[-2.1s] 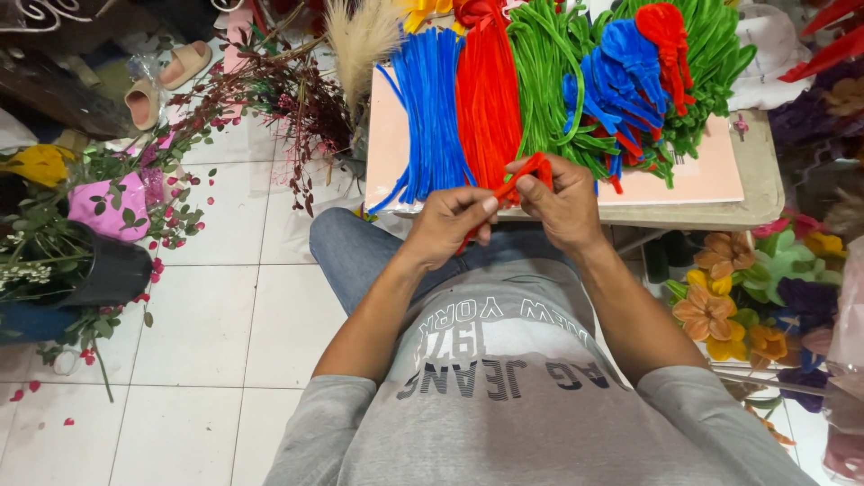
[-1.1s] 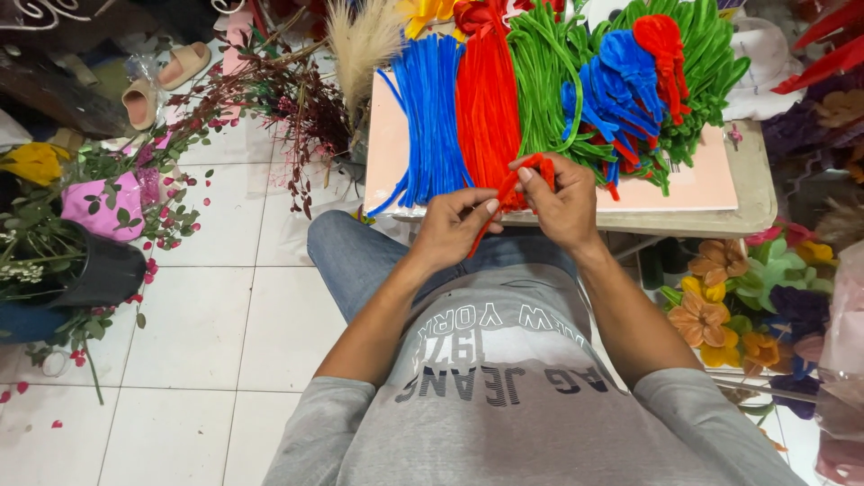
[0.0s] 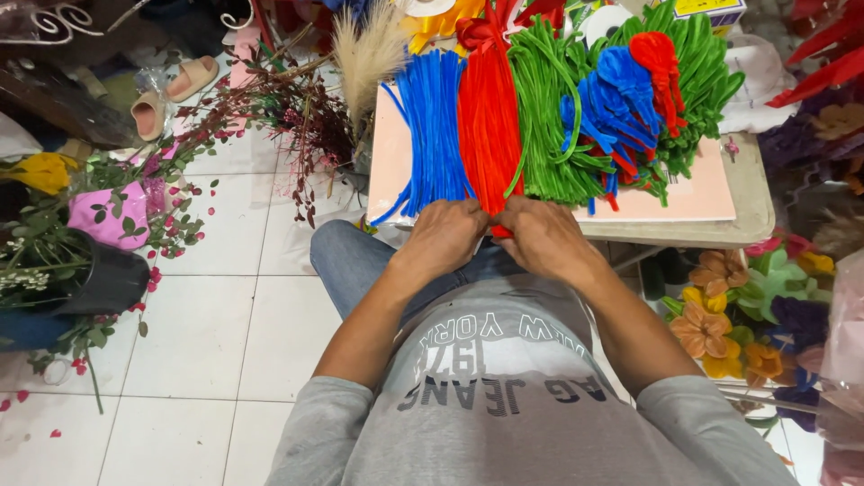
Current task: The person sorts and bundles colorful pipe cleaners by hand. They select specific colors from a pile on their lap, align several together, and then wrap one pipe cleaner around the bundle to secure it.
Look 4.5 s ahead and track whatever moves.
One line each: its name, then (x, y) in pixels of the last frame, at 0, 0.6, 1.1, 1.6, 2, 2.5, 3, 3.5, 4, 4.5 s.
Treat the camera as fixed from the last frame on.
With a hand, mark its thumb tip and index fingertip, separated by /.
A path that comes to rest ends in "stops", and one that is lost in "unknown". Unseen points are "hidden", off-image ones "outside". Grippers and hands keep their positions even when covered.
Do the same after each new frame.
folded red pipe cleaner bundle: (497, 227) (511, 205) (506, 203) (511, 230) (510, 223) (512, 234) (511, 224) (500, 211) (492, 199) (491, 206)
left hand: (477, 230)/(474, 233) (484, 215)/(490, 215) (498, 218)/(498, 192) (493, 226)/(500, 227) (498, 217)/(502, 210) (487, 244)/(483, 249) (490, 230)/(486, 234) (488, 211)/(493, 211) (489, 202)/(494, 205) (480, 195)/(477, 194)
right hand: (504, 242)/(504, 233) (511, 188)/(513, 187) (512, 196)/(510, 195) (510, 233)/(506, 238) (505, 210)/(502, 210) (519, 246)/(513, 245) (511, 231)/(507, 229) (501, 185)/(501, 189) (491, 192)/(487, 183) (494, 212)/(499, 237)

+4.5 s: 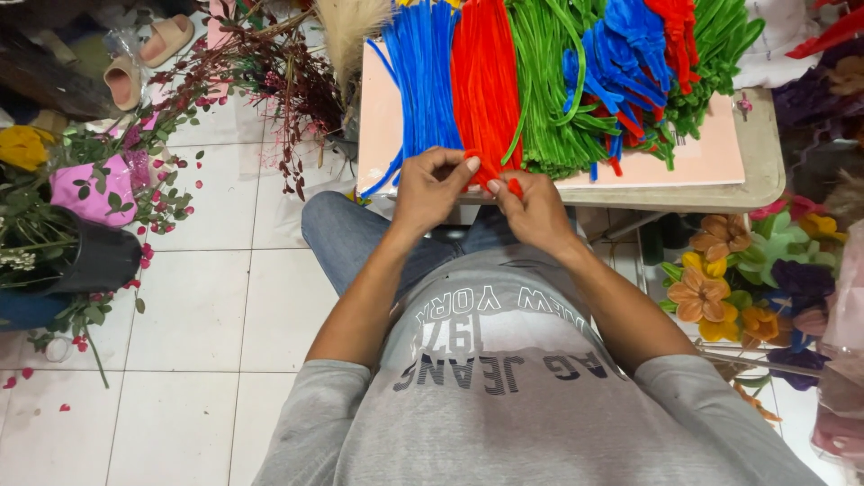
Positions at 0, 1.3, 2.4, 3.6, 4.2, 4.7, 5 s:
folded red pipe cleaner bundle: (487, 173) (492, 176) (494, 190) (471, 191) (474, 162) stops
left hand: (476, 162)/(472, 161) (467, 164)/(465, 170) (483, 178)/(485, 174) (451, 155)/(458, 154) (477, 173)/(481, 163) (468, 175)/(464, 169) (465, 175)/(466, 170)
right hand: (490, 180)/(496, 206) (500, 185)/(508, 152) (478, 196)/(476, 207) (489, 179)/(474, 185) (472, 166)/(460, 136) (473, 172)/(474, 155) (484, 169)/(484, 163)

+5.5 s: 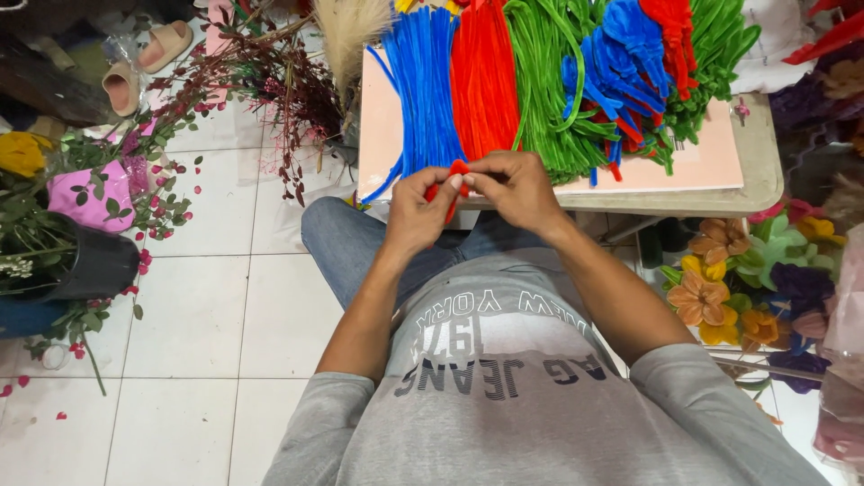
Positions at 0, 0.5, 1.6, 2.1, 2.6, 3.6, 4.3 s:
folded red pipe cleaner bundle: (455, 178) (431, 167) (459, 150) (470, 160) (474, 168) (479, 193) (484, 186)
single red pipe cleaner: hidden hidden (449, 123) (460, 142) (460, 155) (468, 177) (469, 176)
left hand: (461, 179)/(467, 182) (430, 168)/(433, 165) (461, 147)/(464, 134) (464, 156)/(474, 154) (467, 168)/(475, 183) (487, 211)/(468, 217) (481, 199)/(465, 217)
right hand: (464, 179)/(458, 171) (471, 113)/(481, 116) (474, 147)/(469, 140) (488, 149)/(476, 140) (491, 160)/(481, 155) (481, 184)/(476, 182) (495, 185)/(488, 162)

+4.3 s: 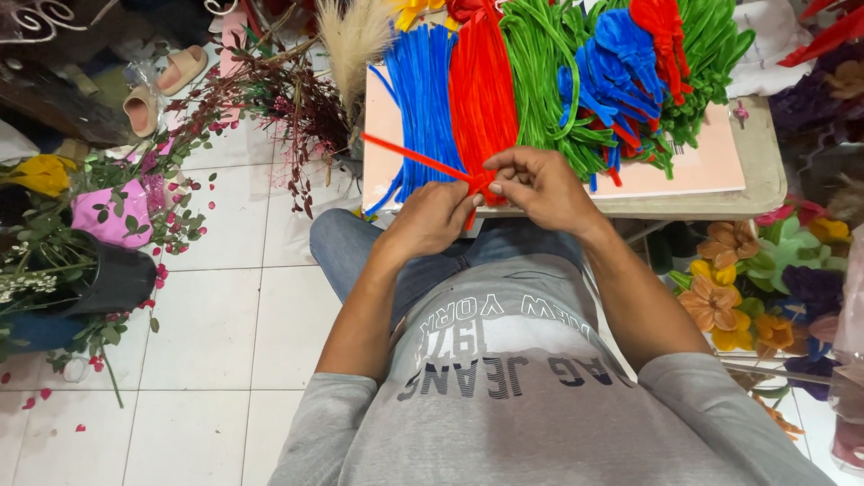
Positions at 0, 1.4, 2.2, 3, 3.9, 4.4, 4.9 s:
folded red pipe cleaner bundle: (481, 188) (464, 243) (478, 184) (419, 123) (489, 186) (494, 187) (492, 200)
single red pipe cleaner: (466, 178) (457, 232) (467, 224) (556, 151) (481, 167) (476, 174) (474, 183)
left hand: (477, 200)/(462, 219) (431, 146)/(439, 128) (477, 176)/(480, 172) (410, 131)/(419, 123) (489, 170)/(494, 174) (488, 191)/(486, 204) (485, 204)/(486, 209)
right hand: (491, 187)/(484, 165) (467, 235)/(463, 229) (480, 220)/(473, 216) (546, 140)/(546, 139) (499, 181)/(494, 173) (499, 179)/(495, 174) (494, 190)/(495, 178)

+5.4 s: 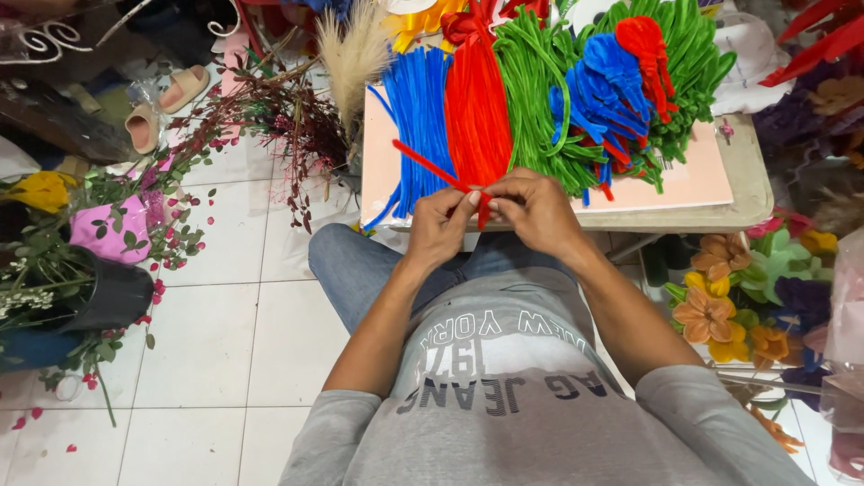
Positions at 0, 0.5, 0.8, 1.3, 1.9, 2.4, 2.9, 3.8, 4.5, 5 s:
folded red pipe cleaner bundle: (482, 204) (480, 215) (473, 220) hidden hidden hidden hidden hidden (497, 212) (496, 214)
single red pipe cleaner: (466, 189) (466, 193) (463, 194) (526, 203) (513, 221) (512, 221) (507, 221) (514, 208) (505, 125) (532, 132)
left hand: (477, 194)/(476, 220) (481, 199)/(482, 211) (468, 196)/(475, 201) (497, 230)/(490, 241) (498, 237)/(491, 253) (501, 235)/(497, 255) (500, 241)/(497, 256) (502, 235)/(505, 244) (485, 192)/(494, 201) (486, 198)/(493, 212)
right hand: (491, 202)/(487, 192) (487, 205)/(484, 196) (482, 212)/(492, 198) (565, 151)/(551, 153) (546, 147)/(531, 128) (534, 151)/(515, 136) (517, 161)/(495, 156) (528, 150)/(510, 154) (475, 182)/(472, 170) (482, 169)/(483, 195)

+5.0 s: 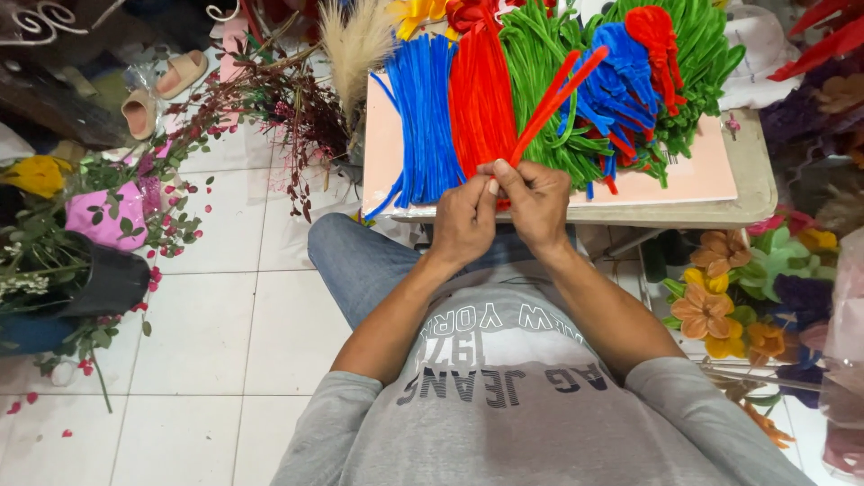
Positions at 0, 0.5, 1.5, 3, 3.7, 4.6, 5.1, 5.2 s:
folded red pipe cleaner bundle: (501, 203) (504, 200) (491, 194) (496, 195) (479, 197) (494, 216) stops
single red pipe cleaner: (540, 119) (540, 129) (547, 140) (544, 166) (532, 209) (558, 138) stops
left hand: (491, 186)/(498, 200) (495, 188)/(497, 208) (485, 185)/(493, 182) (490, 196)/(496, 195) (481, 191)/(478, 180) (498, 185)/(511, 187) (498, 195)/(499, 195) (495, 191)/(495, 188)
right hand: (488, 156)/(488, 182) (484, 166)/(496, 189) (492, 171)/(497, 183) (504, 190)/(496, 152) (501, 161)/(498, 189) (491, 158)/(493, 171) (495, 166)/(500, 171) (496, 164)/(496, 171)

